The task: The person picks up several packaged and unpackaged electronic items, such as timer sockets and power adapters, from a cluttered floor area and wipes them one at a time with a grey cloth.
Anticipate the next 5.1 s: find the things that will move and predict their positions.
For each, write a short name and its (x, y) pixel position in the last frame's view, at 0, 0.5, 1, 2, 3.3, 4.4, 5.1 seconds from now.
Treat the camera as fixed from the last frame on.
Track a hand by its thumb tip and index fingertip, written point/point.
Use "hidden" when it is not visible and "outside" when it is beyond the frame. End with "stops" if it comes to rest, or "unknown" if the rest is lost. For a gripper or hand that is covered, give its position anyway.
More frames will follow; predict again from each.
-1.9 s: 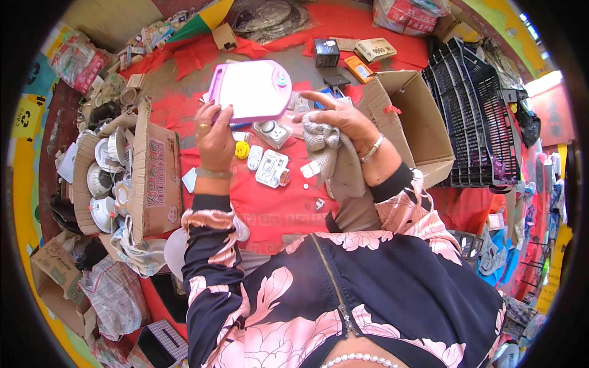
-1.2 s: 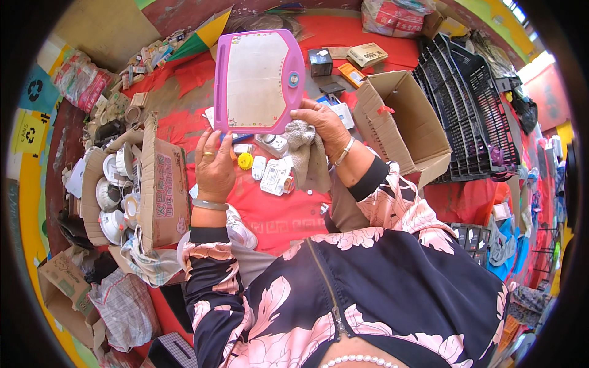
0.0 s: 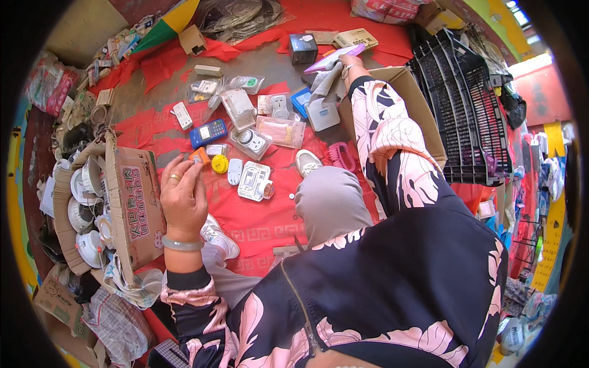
pink toy drawing board: (333, 59) (319, 62) (321, 75) stops
grey cloth: (326, 83) (312, 91) hidden hidden (315, 141) hidden (286, 160)
white car adapter in blister pack: (238, 108) (238, 108) (238, 108) (238, 108) (238, 108) (227, 104) (201, 153)
flat pale pink packet: (280, 132) (280, 132) (280, 132) (280, 132) (308, 110) (330, 89) (330, 89)
left hand: (197, 175)/(200, 164) (198, 192)/(200, 182) (206, 198)/(208, 183) (204, 196)/(206, 183) (233, 204)/(237, 195) (226, 233)/(221, 224) (178, 179)/(185, 174)
right hand: (338, 55)/(339, 59) (319, 68)/(318, 72) (303, 127)/(302, 126) (305, 116)/(306, 117) (318, 119)/(319, 119) (239, 121)/(251, 111) (255, 127)/(242, 125)

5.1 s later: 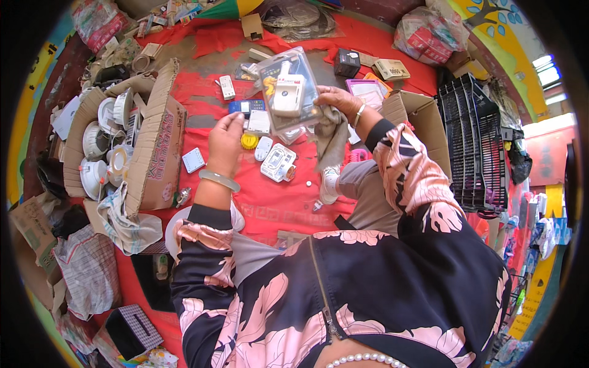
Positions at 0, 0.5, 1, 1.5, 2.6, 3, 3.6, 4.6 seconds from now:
grey cloth: (331, 136) (312, 129) (234, 129) (275, 69) (291, 75) (272, 98) (276, 104) (333, 84)
white car adapter in blister pack: (287, 90) (225, 109) (226, 92) (260, 114) (286, 136) (284, 136) (284, 137) (239, 119)
left hand: (240, 114)/(245, 115) (194, 112)/(220, 98) (215, 110)/(238, 96) (227, 112)/(253, 103) (265, 139)/(275, 129) (253, 136)/(264, 123) (260, 127)/(268, 127) (201, 115)/(207, 105)
right hand: (315, 101)/(304, 97) (298, 89)/(291, 91) (243, 129)/(227, 112) (281, 61)/(282, 61) (291, 52)/(291, 55) (269, 97)/(273, 85) (276, 105)/(268, 90) (332, 64)/(326, 52)

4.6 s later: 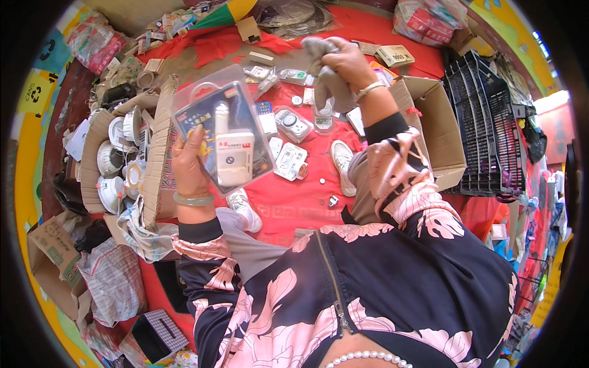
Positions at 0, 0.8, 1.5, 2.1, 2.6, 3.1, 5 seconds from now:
grey cloth: (326, 78) (275, 108) (274, 121) (268, 107) (236, 89) (256, 76) (262, 111)
white car adapter in blister pack: (225, 131) (235, 127) (208, 114) (189, 122) (228, 121) (217, 120) (213, 119)
left hand: (198, 128)/(203, 118) (211, 116)/(218, 107) (174, 120)/(194, 106) (146, 136)/(159, 115) (198, 111)/(208, 100) (180, 115)/(189, 104) (184, 116)/(190, 104)
right hand: (321, 58)/(314, 47) (278, 98)/(269, 96) (232, 158)/(228, 151) (270, 102)/(264, 96) (244, 98)/(238, 93) (265, 64)/(254, 55) (245, 93)/(238, 97)

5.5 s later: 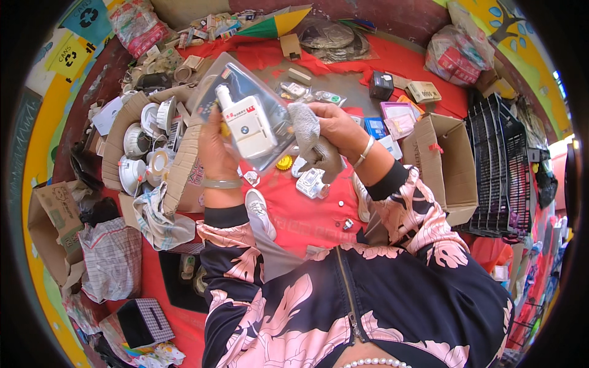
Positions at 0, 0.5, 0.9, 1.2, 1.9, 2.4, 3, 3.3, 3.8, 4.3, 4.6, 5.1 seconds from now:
grey cloth: (311, 143) (267, 164) (306, 104) (295, 123) (300, 110) (269, 127) (282, 139) (296, 95) (276, 154) (323, 99) (255, 102) (259, 124)
white car adapter in blister pack: (241, 115) (245, 110) (279, 122) (299, 132) (287, 128) (274, 119) (243, 118) (271, 127) (230, 115) (244, 118) (273, 118) (257, 122)
left hand: (211, 110)/(220, 102) (232, 112)/(244, 99) (249, 115)/(276, 103) (276, 125)/(296, 113) (259, 132)/(281, 116) (241, 118)/(269, 102) (207, 114)/(237, 94) (246, 124)/(268, 109) (204, 120)/(226, 94) (203, 119)/(234, 92) (231, 118)/(260, 98) (217, 126)/(248, 105)
right hand: (298, 119)/(288, 116) (279, 159)/(281, 150) (319, 84)/(317, 76) (294, 100)/(286, 90) (304, 88)/(299, 83) (274, 112)/(264, 105) (295, 134)/(286, 129) (302, 95)/(295, 88) (282, 157)/(282, 153) (343, 65)/(321, 64) (267, 127)/(271, 88) (283, 130)/(277, 110)

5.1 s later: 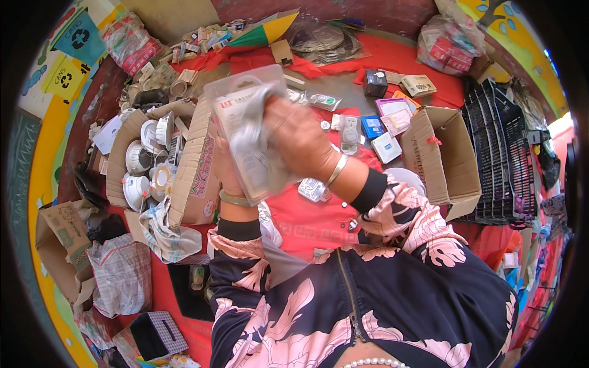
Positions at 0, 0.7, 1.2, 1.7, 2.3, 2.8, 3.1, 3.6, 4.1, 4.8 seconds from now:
grey cloth: (254, 133) (314, 121) (364, 81) (312, 126) (304, 124) (303, 136) (330, 113) (297, 156) (329, 174) (332, 127)
white car adapter in blister pack: (253, 132) (301, 155) (256, 147) (290, 141) (250, 133) (263, 132) (233, 132) (243, 128) (298, 85) (248, 107)
left hand: (214, 138)/(244, 116) (283, 137)/(308, 128) (217, 144)/(244, 126) (256, 129)/(279, 118) (217, 134)/(239, 112) (233, 129)/(257, 106) (189, 138)/(215, 106) (212, 130)/(235, 102) (217, 115)/(241, 99) (223, 116)/(234, 101)
right hand: (278, 137)/(270, 119) (302, 84)/(312, 93) (391, 46)/(367, 60) (310, 76)/(302, 89) (308, 88)/(294, 104) (291, 108)/(303, 110) (339, 66)/(320, 78) (283, 129)/(285, 127) (317, 130)/(304, 136) (347, 92)/(332, 93)

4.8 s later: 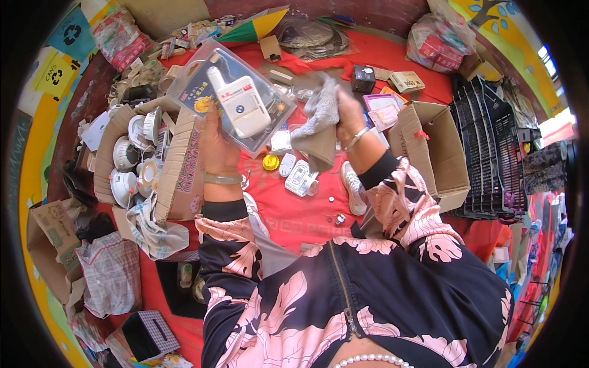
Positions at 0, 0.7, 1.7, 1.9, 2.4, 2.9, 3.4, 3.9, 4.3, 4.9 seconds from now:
grey cloth: (318, 120) (268, 111) (270, 100) (264, 118) (323, 109) (308, 129) (315, 128) (307, 131) (314, 136) (344, 136)
white car adapter in blister pack: (234, 98) (277, 96) (259, 103) (247, 101) (242, 97) (274, 110) (285, 106) (259, 97) (267, 116) (235, 188)
left hand: (209, 106)/(220, 92) (283, 138)/(284, 107) (258, 111)/(269, 101) (239, 109)/(249, 99) (211, 109)/(219, 97) (258, 110)/(266, 109) (290, 121)/(281, 107) (257, 110)/(259, 101) (259, 121)/(270, 111) (219, 198)/(226, 172)
right hand: (334, 84)/(319, 86) (289, 113)/(284, 103) (274, 123)/(275, 125) (268, 142)/(273, 142) (337, 61)/(326, 61) (294, 92)/(286, 90) (311, 74)/(302, 89) (302, 86)/(299, 89) (298, 92)/(293, 106) (350, 108)/(336, 86)

